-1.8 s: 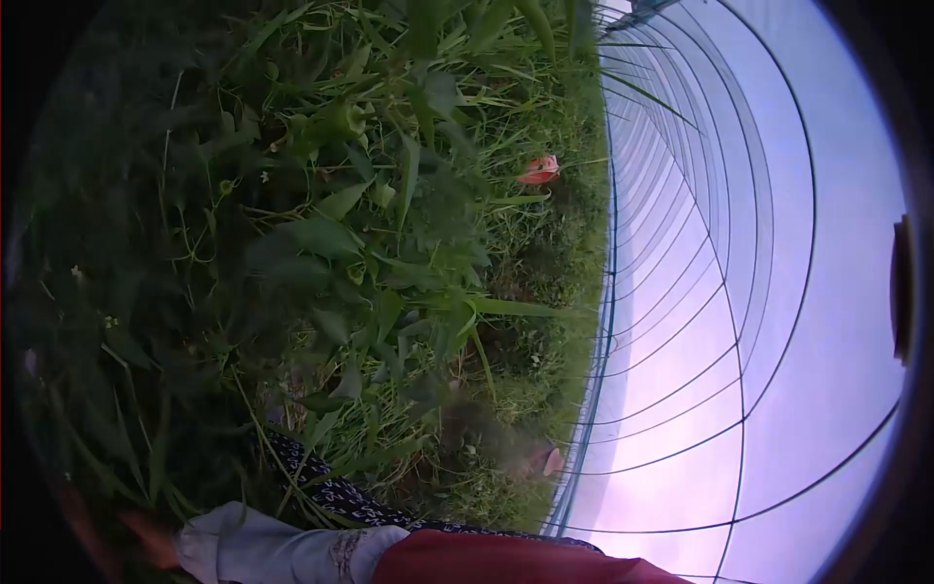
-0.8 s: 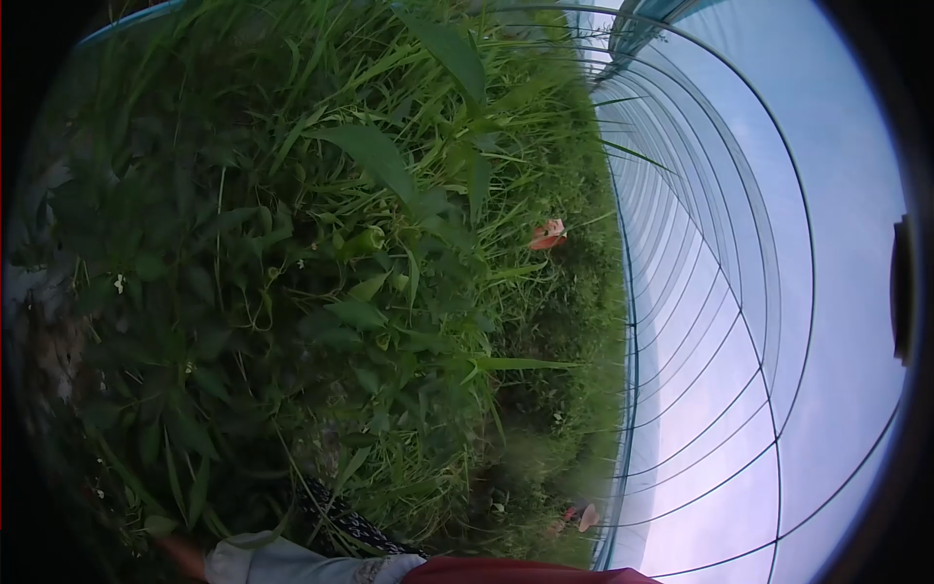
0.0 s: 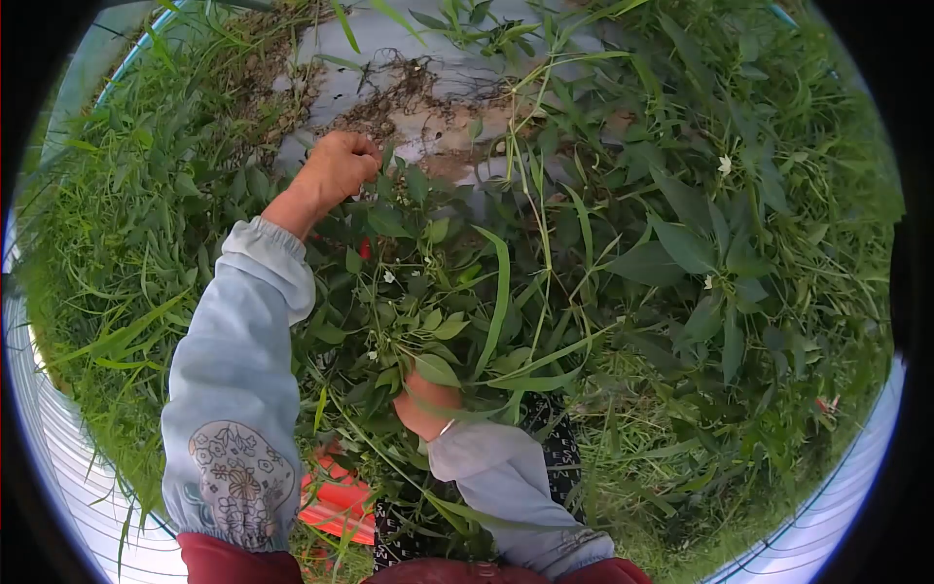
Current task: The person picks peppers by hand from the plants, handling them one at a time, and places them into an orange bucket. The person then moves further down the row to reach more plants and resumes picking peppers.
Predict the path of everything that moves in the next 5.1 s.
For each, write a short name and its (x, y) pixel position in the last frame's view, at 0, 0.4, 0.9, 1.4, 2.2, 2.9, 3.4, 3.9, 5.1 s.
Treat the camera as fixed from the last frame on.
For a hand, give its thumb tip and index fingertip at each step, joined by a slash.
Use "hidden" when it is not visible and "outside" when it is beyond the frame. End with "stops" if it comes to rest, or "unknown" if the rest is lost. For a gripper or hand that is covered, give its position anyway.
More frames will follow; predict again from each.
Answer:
bunch of slender green and red peppers: hidden hidden hidden (351, 134) (327, 263) (278, 250) (282, 242) hidden hidden
left hand: (373, 165)/(376, 166) (415, 162)/(400, 173) (439, 209)/(433, 198) (387, 173)/(372, 178) (333, 286)/(315, 277) (292, 276)/(294, 247) (296, 247)/(286, 219) (325, 154)/(320, 167) (360, 243)/(354, 236)
right hand: (393, 385)/(395, 357) (401, 391)/(398, 352) (394, 389)/(397, 357) (392, 385)/(396, 345) (388, 382)/(393, 346) (382, 383)/(387, 348) (378, 380)/(384, 352) (384, 379)/(386, 359) (385, 374)/(382, 342)

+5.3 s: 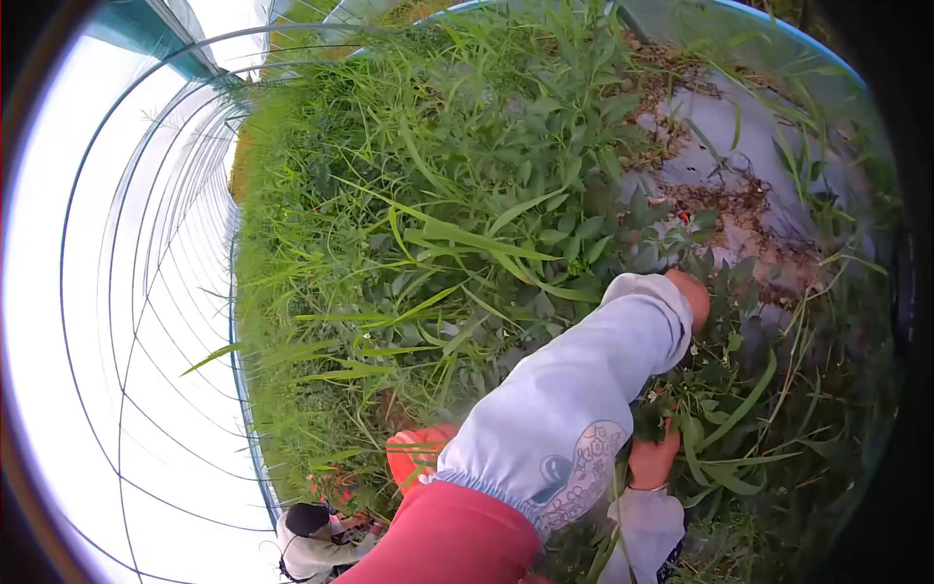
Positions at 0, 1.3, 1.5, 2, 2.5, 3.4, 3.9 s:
bunch of slender green and red peppers: hidden (604, 332) (596, 402) (574, 406) (553, 409) (495, 327) hidden
bunch of plump green peppers: hidden hidden (586, 338) (586, 338) (549, 359) (480, 393) hidden
left hand: (687, 320)/(687, 299) (609, 345)/(616, 331) (587, 401)/(601, 390) (554, 412)/(569, 400) (542, 414)/(553, 400) (480, 335)/(490, 323) (462, 344)/(471, 337)
right hand: (651, 418)/(661, 394) (642, 417)/(667, 393) (650, 421)/(682, 395) (706, 428)/(764, 405) (572, 360)/(562, 330) (466, 397)/(478, 380) (546, 330)/(547, 322)

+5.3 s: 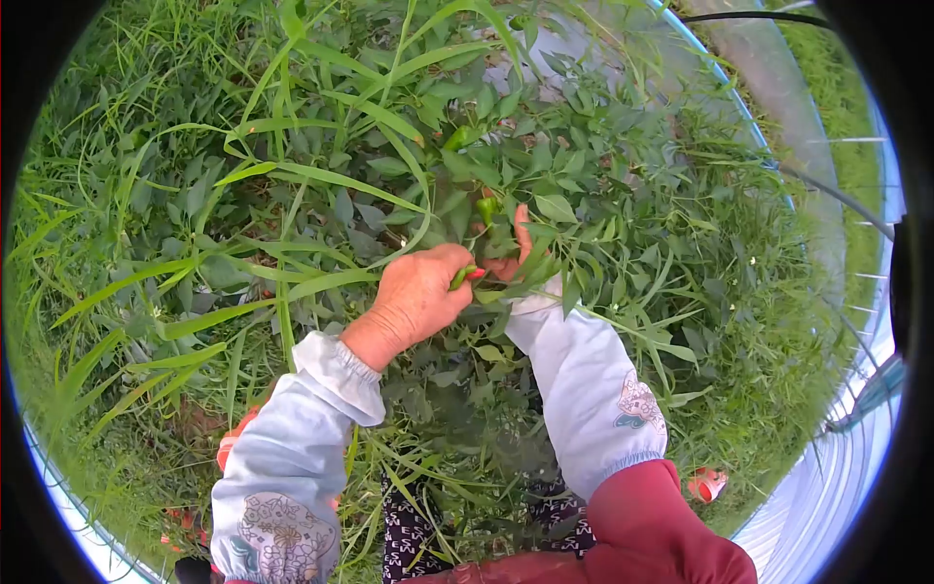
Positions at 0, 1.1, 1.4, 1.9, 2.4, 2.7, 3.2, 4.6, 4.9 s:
bunch of slender green and red peppers: (466, 274) (386, 434) (365, 475) hidden hidden hidden hidden hidden hidden
bunch of plump green peppers: hidden (458, 263) (411, 362) (264, 478) hidden hidden hidden hidden hidden
left hand: (462, 288)/(463, 266) (488, 370)/(494, 348) (364, 466)/(352, 451) (265, 487)/(261, 481) (348, 366)/(350, 355) (405, 227)/(416, 215) (448, 180)/(434, 148) (424, 233)/(402, 207) (415, 280)/(390, 255)
right hand: (511, 218)/(485, 202) (420, 285)/(431, 244) (318, 419)/(307, 365) (277, 497)/(263, 472) (453, 231)/(466, 177) (489, 209)/(492, 187) (489, 194)/(484, 179) (451, 233)/(442, 216) (440, 249)/(438, 235)

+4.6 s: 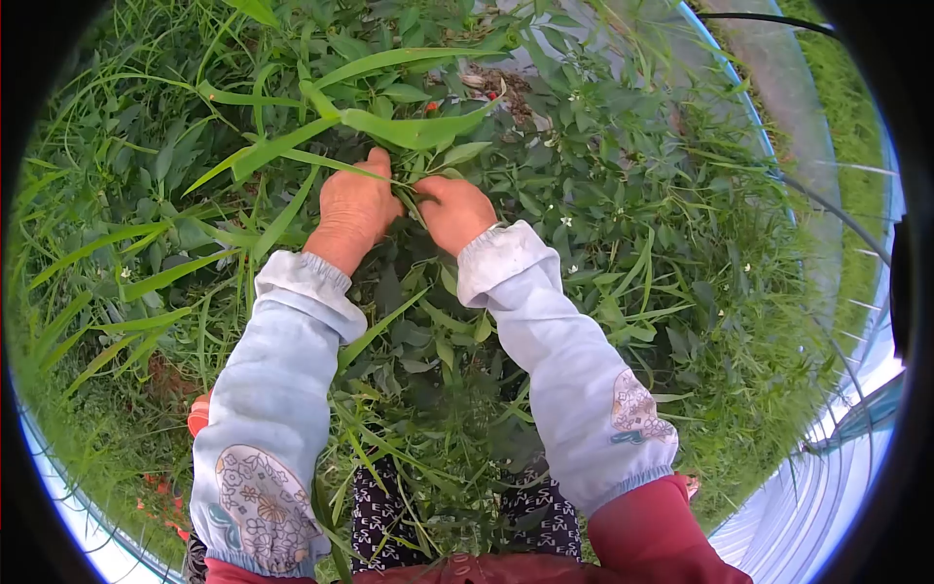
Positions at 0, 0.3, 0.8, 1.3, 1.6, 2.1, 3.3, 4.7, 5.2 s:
handful of green peppers: hidden hidden (390, 166) (431, 189) (400, 170) (336, 210) (361, 432) hidden hidden
left hand: (398, 202)/(377, 173) (381, 249)/(358, 222) (402, 186)/(389, 147) (440, 210)/(437, 161) (421, 196)/(420, 176) (351, 189)/(363, 168) (371, 454)/(369, 426) (342, 305)/(334, 299) (339, 328)/(337, 322)
right hand: (424, 204)/(418, 186) (412, 220)/(413, 205) (423, 231)/(414, 208) (432, 239)/(429, 226) (424, 241)/(418, 217) (419, 244)/(399, 217) (350, 396)/(371, 400) (348, 381)/(339, 376) (367, 303)/(353, 272)

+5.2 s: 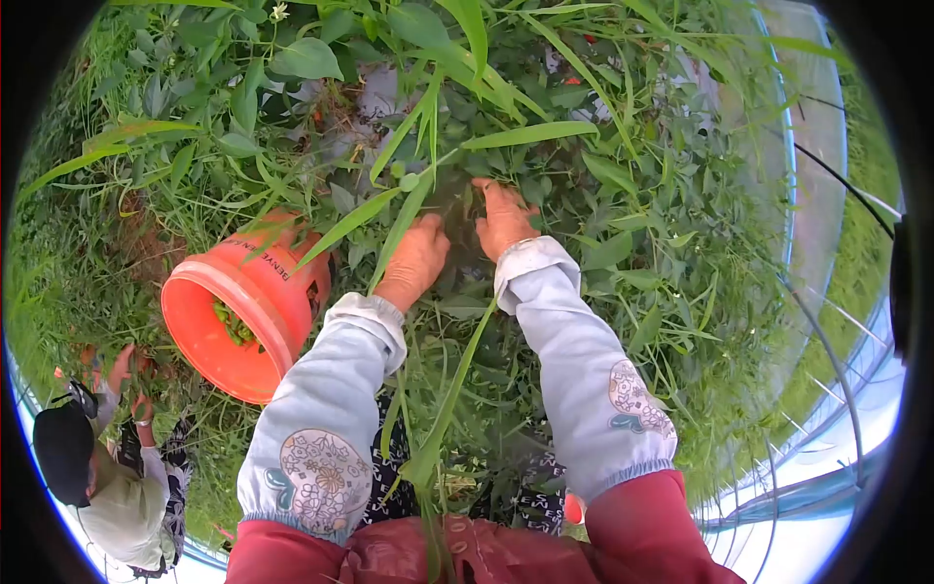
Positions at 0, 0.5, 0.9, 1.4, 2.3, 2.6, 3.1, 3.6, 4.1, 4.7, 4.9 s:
left hand: (439, 234)/(434, 227) (440, 213)/(446, 196) (425, 254)/(425, 224) (492, 236)/(496, 229) (494, 332)/(491, 313) (471, 313)/(469, 307) (438, 297)/(431, 283) (473, 311)/(472, 306) (452, 308)/(448, 302) (405, 279)/(404, 267) (484, 206)/(485, 196)
right hand: (486, 222)/(485, 185) (496, 229)/(502, 208) (523, 245)/(514, 226) (525, 239)/(510, 222) (518, 238)/(500, 223) (522, 241)/(503, 228) (520, 249)/(502, 235) (526, 266)/(505, 239) (527, 265)/(534, 243) (523, 276)/(510, 261) (530, 282)/(516, 270)

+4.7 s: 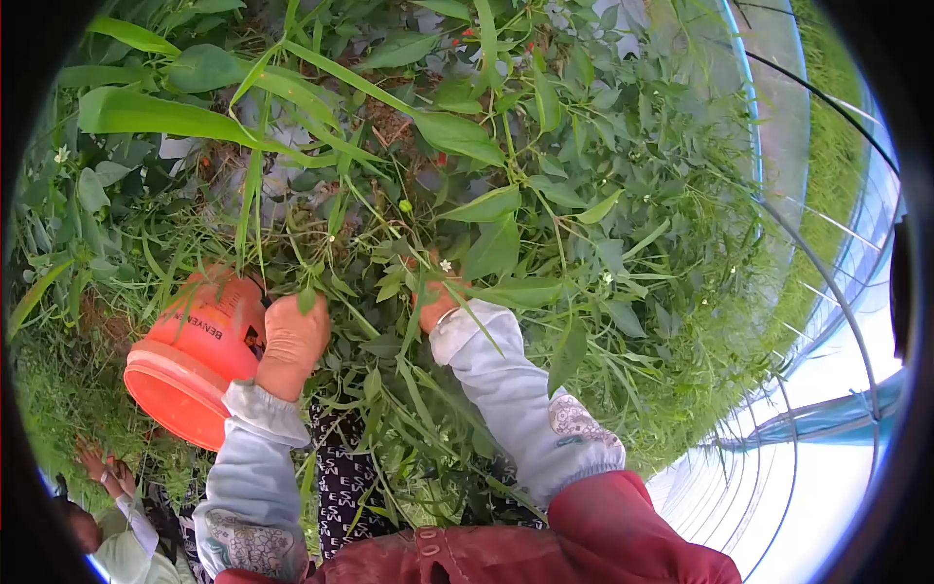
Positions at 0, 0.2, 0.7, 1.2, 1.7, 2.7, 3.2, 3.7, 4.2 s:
left hand: (318, 312)/(315, 300) (345, 232)/(343, 220) (417, 148)/(416, 146) (368, 120)/(367, 112) (367, 130)/(367, 120) (534, 469)/(545, 442) (545, 570)/(576, 535) (592, 580)/(621, 545) outside/(663, 578)
right hand: (457, 263)/(439, 250) (463, 270)/(444, 260) (446, 264)/(429, 251) (522, 312)/(525, 310) (486, 288)/(474, 273) (547, 498)/(547, 464) (518, 512)/(528, 478) (613, 535)/(607, 518) (614, 580)/(608, 575)

